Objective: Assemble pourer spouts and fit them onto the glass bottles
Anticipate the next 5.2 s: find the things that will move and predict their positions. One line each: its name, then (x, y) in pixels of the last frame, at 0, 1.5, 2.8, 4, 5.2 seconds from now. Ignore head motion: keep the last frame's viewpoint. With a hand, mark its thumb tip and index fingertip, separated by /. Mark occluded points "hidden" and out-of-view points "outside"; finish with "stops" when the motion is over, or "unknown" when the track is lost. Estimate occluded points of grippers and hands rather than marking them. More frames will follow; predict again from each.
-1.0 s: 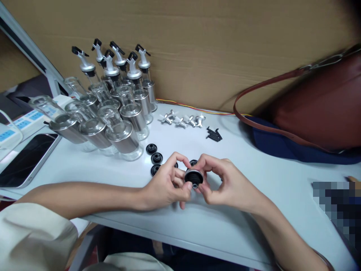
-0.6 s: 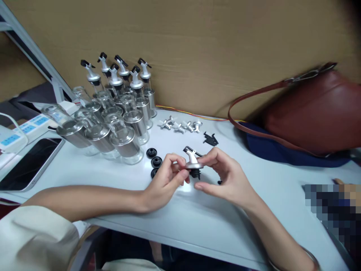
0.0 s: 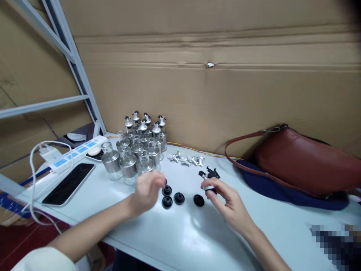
assembled silver and black pourer spout: (209, 186) (218, 183) (222, 208) (147, 153) (142, 151)
glass bottle with steel sleeve: (147, 167) (202, 214) (205, 224) (147, 173) (145, 170)
left hand: (158, 178)/(161, 187) (222, 216)/(207, 178) (216, 219)/(217, 218) (147, 161)/(151, 146) (185, 203)/(190, 192)
right hand: (207, 189)/(203, 189) (225, 198)/(205, 182) (232, 214)/(212, 206) (214, 209)/(206, 201) (198, 187)/(193, 182)

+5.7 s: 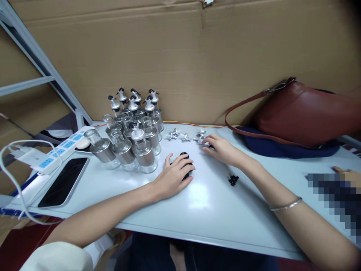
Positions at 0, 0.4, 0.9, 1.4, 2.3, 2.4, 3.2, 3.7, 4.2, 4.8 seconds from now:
silver spout body: (199, 140) (203, 154) (192, 163) (194, 167) (201, 178) (201, 179) (203, 182) (201, 182) (201, 186) (202, 186)
small black nozzle tip: hidden hidden hidden hidden (233, 177) (233, 176) (232, 167) (220, 157) (214, 160) (206, 169)
left hand: (191, 177)/(195, 172) (190, 174)/(195, 168) (189, 169)/(186, 158) (194, 180)/(194, 161) (198, 189)/(198, 175) (199, 192)/(200, 177) (199, 192)/(201, 176) (199, 191)/(202, 174) (198, 192)/(204, 175) (196, 188)/(202, 174)
right hand: (204, 147)/(201, 146) (210, 155)/(210, 156) (196, 172)/(201, 171) (194, 182)/(200, 175) (234, 176)/(234, 179) (233, 175)/(235, 179) (231, 168)/(235, 169) (220, 159)/(220, 159) (214, 162)/(217, 164) (208, 171)/(207, 171)

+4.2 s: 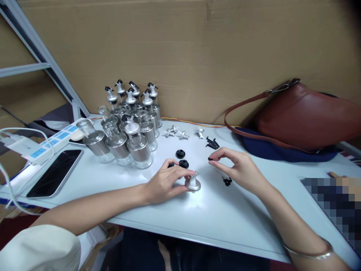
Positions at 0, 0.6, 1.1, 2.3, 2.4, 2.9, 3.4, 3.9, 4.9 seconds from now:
small black nozzle tip: (210, 159) (201, 167) (200, 170) (203, 174) (203, 175) (205, 177) (205, 169) hidden hidden
left hand: (191, 190)/(198, 174) (189, 186)/(196, 172) (188, 182)/(198, 168) (186, 177)/(192, 178) (187, 177)/(191, 179) (186, 177)/(191, 182) (195, 191)/(195, 174) (195, 193)/(199, 177) (194, 188)/(199, 177)
right hand: (210, 161)/(212, 163) (202, 170)/(202, 170) (202, 173)/(203, 175) (202, 175)/(189, 169) (203, 173)/(188, 170) (204, 170)/(196, 179) (210, 162)/(197, 167) (203, 163)/(215, 183) (199, 164)/(213, 182)

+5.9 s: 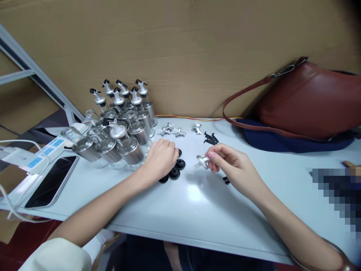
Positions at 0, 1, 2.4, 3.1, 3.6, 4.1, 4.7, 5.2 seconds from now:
silver spout body: (203, 161) (197, 170) (192, 172) (191, 173) (188, 175) (189, 178) (188, 182) (187, 174)
black ribbed stopper: (178, 153) (185, 171) (184, 171) (183, 172) (181, 173) (182, 178) (182, 183) (181, 174)
left hand: (175, 149)/(171, 153) (176, 171)/(178, 172) (183, 173)/(179, 167) (182, 177)/(180, 168) (183, 178)/(180, 170) (184, 183)/(185, 174) (185, 189)/(187, 186) (183, 180)/(186, 173)
right hand: (207, 152)/(208, 160) (200, 164)/(208, 170) (197, 175)/(192, 174) (204, 175)/(193, 175) (204, 179)/(191, 177) (196, 181)/(192, 180) (189, 182)/(192, 191) (192, 172)/(189, 175)

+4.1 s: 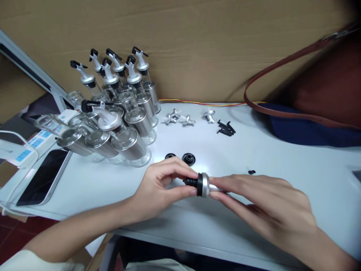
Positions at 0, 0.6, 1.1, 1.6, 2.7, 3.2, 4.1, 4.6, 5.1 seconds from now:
silver spout body: (207, 185) (204, 189) (203, 178) (207, 176) (201, 191) (199, 194) (200, 182) (202, 184) (200, 175)
small black nozzle tip: hidden hidden hidden hidden hidden hidden hidden (204, 162) (195, 159)
black ribbed stopper: (197, 184) (196, 189) (194, 177) (204, 179) (201, 196) (200, 200) (201, 190) (199, 193) (199, 186)
left hand: (200, 192)/(202, 181) (201, 199)/(204, 195) (197, 186)/(202, 178) (200, 187)/(201, 176) (204, 208)/(195, 179) (195, 214)/(192, 190) (201, 201)/(196, 178) (202, 197)/(201, 183) (203, 196)/(206, 174)
right hand: (217, 191)/(210, 188) (205, 188)/(208, 198) (210, 176)/(205, 178) (206, 184)/(200, 171) (207, 199)/(192, 189) (210, 208)/(196, 199) (203, 193)/(202, 188) (209, 191)/(210, 193) (212, 183)/(208, 183)

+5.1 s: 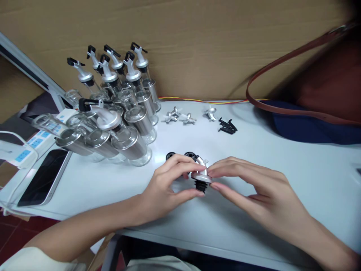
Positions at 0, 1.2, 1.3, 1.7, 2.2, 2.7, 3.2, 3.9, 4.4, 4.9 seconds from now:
silver spout body: (201, 174) (203, 178) (204, 178) (204, 183) (206, 177) (206, 181) (207, 182) (205, 180) (206, 183) (208, 184)
small black nozzle tip: (197, 157) (198, 160) (199, 160) (202, 164) (203, 158) (203, 162) (204, 160) (199, 158) (199, 162) (204, 162)
black ribbed stopper: (201, 185) (200, 189) (201, 189) (201, 192) (202, 187) (202, 191) (204, 192) (203, 192) (204, 196) (205, 196)
black plastic lever: hidden (228, 130) (229, 130) (212, 156) (215, 159) (215, 158) (213, 163) (210, 161) (210, 165) (213, 165)
left hand: (205, 195)/(208, 173) (203, 197)/(207, 185) (204, 198)/(208, 185) (205, 200)/(214, 181) (202, 192)/(208, 178) (203, 197)/(210, 184) (203, 198)/(213, 181) (206, 205)/(207, 179) (208, 213)/(210, 184) (207, 208)/(210, 185)
right hand: (214, 182)/(210, 183) (237, 133)/(235, 138) (236, 137)/(236, 140) (220, 162)/(214, 161) (224, 165)/(218, 167) (224, 167)/(220, 168) (220, 171)/(214, 173) (211, 187)/(211, 155) (214, 194)/(209, 166) (220, 172)/(213, 174)

